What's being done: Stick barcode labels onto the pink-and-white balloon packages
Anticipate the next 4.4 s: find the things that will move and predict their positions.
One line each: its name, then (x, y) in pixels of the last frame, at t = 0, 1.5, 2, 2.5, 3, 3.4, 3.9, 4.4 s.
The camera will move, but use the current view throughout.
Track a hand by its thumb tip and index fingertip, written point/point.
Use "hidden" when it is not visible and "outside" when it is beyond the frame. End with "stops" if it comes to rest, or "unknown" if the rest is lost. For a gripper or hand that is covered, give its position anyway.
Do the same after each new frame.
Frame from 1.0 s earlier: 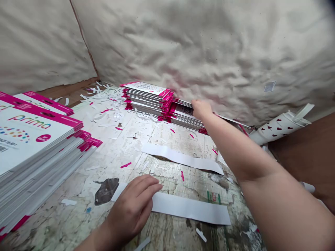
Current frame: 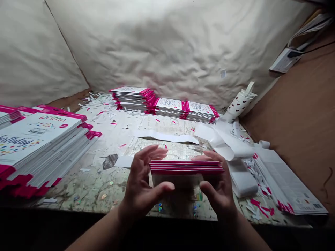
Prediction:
bundle of pink-and-white balloon packages: (186, 172) (162, 169) stops
white paper strip: (154, 165) (154, 165) (154, 165) (154, 165) (154, 165) (160, 166) (161, 164) (162, 159)
long white ribbon of barcode labels: (226, 142) (230, 145) (227, 138) (224, 137) (220, 133) (221, 140) stops
barcode sticker: hidden hidden (229, 145) (231, 145) (225, 134) (183, 141) (187, 143) (170, 137)
right hand: (201, 183)/(206, 155) (249, 157)/(250, 149) (237, 145)/(240, 135) (240, 147)/(241, 140) (219, 161)/(228, 139) (190, 169)/(187, 144) (194, 166)/(192, 146) (171, 160)/(173, 138)

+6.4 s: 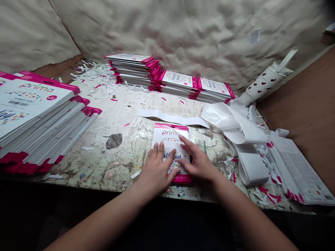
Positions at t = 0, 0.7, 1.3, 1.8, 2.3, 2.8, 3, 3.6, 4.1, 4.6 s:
bundle of pink-and-white balloon packages: (171, 153) (171, 153) (171, 153) (177, 125) outside outside stops
white paper strip: (170, 147) (171, 146) (172, 146) (175, 128) outside outside stops
barcode sticker: (175, 139) (174, 145) (174, 146) (137, 137) (83, 122) outside stops
left hand: (177, 171)/(174, 151) (178, 171)/(177, 153) (162, 155)/(153, 142) (173, 152)/(167, 119) (25, 112)/(7, 101) (127, 127)/(126, 118) (138, 120)/(138, 116) (149, 114)/(150, 112) (159, 120)/(159, 121) (157, 109)/(161, 110)
right hand: (181, 159)/(180, 137) (179, 144)/(182, 143) (184, 158)/(192, 145) (186, 134)/(184, 135) (167, 140)/(163, 140) (159, 119)/(156, 119) (159, 120)/(157, 119) (161, 121)/(158, 119) (162, 120)/(159, 121) (172, 117)/(167, 109)

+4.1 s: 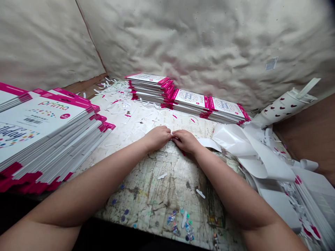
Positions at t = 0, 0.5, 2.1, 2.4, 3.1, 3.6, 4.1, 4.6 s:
bundle of pink-and-white balloon packages: (227, 107) (227, 107) (234, 98) (248, 95) (261, 243) (226, 200) (168, 183) (171, 181)
white paper strip: (184, 139) (186, 137) (170, 175) stops
left hand: (171, 139)/(170, 140) (171, 130)/(174, 131) unknown
right hand: (173, 139)/(170, 140) (185, 138)/(180, 129) (247, 100)/(242, 96) (273, 98)/(259, 93) outside/(284, 204) (239, 210)/(238, 201) (174, 171)/(177, 159) (286, 180)/(284, 169)

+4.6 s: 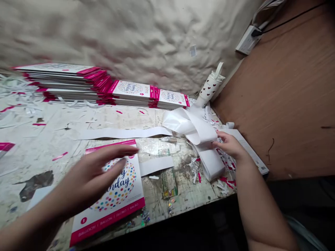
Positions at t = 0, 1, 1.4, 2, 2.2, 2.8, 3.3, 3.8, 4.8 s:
white paper strip: (107, 178) (107, 178) (107, 178) (107, 178) (107, 178) (112, 183) (107, 177) (113, 177) (118, 177)
long white ribbon of barcode labels: (195, 127) (191, 124) (192, 128) (190, 118) (184, 120) (186, 130) stops
barcode sticker: hidden (196, 128) (198, 133) (200, 137) (181, 128) (145, 141) (138, 123) (108, 165) (115, 170)
left hand: (123, 166)/(132, 152) (195, 118)/(194, 118) (204, 123)/(204, 125) (197, 110)/(197, 116) (168, 115)/(161, 119) (61, 198)/(46, 210) (83, 184)/(79, 190) (115, 179)/(110, 182) (122, 199)/(118, 178)
right hand: (213, 142)/(212, 135) (203, 131)/(203, 123) (207, 132)/(206, 127) (207, 144)/(207, 138) (181, 160)/(186, 134) (158, 172)/(150, 145) (137, 163)/(145, 133) (123, 196)/(113, 165) (129, 192)/(113, 174)

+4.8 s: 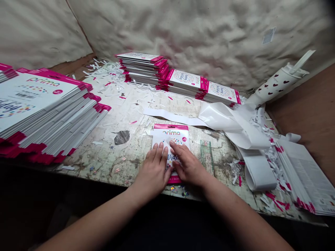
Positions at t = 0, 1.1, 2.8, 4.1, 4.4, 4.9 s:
bundle of pink-and-white balloon packages: (170, 153) (170, 153) outside (7, 96) stops
white paper strip: (170, 148) (170, 148) (3, 96) (4, 89) stops
white paper strip: hidden hidden (175, 117) (169, 115) (168, 142) (166, 145)
barcode sticker: (171, 142) (3, 89) stops
left hand: (170, 166)/(168, 149) (174, 174)/(177, 160) (40, 106)/(23, 91) (155, 107)/(158, 111) (130, 142)/(139, 144) (151, 158)/(158, 149)
right hand: (176, 163)/(172, 143) (177, 160)/(177, 145) (169, 134)/(167, 132) (173, 114)/(170, 114) (192, 152)/(182, 142) (187, 90)/(184, 76)

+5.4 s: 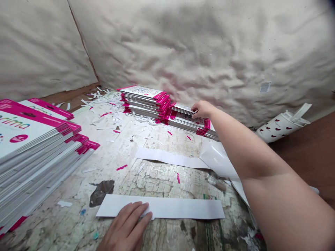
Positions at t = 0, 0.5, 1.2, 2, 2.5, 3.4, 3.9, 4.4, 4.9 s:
bundle of pink-and-white balloon packages: (187, 110) (188, 109) outside outside (180, 248) (182, 231) stops
long white ribbon of barcode labels: (222, 162) (222, 162) (222, 162) (222, 162) (222, 162) (232, 157) (228, 157) (234, 154) (233, 156)
barcode sticker: hidden hidden hidden hidden hidden (273, 188) (270, 184) (282, 182) (281, 186)
left hand: (138, 231)/(151, 215) (136, 233)/(151, 220) outside outside (106, 233)/(119, 218) (275, 177)/(268, 176) (276, 170)/(274, 170) (289, 169)/(289, 169) (278, 169)/(280, 169)
right hand: (194, 117)/(191, 112) (204, 114)/(197, 109) outside outside (193, 231)/(189, 200) (292, 189)/(291, 175) (286, 193)/(285, 184) (293, 197)/(294, 189) (293, 198)/(305, 191)

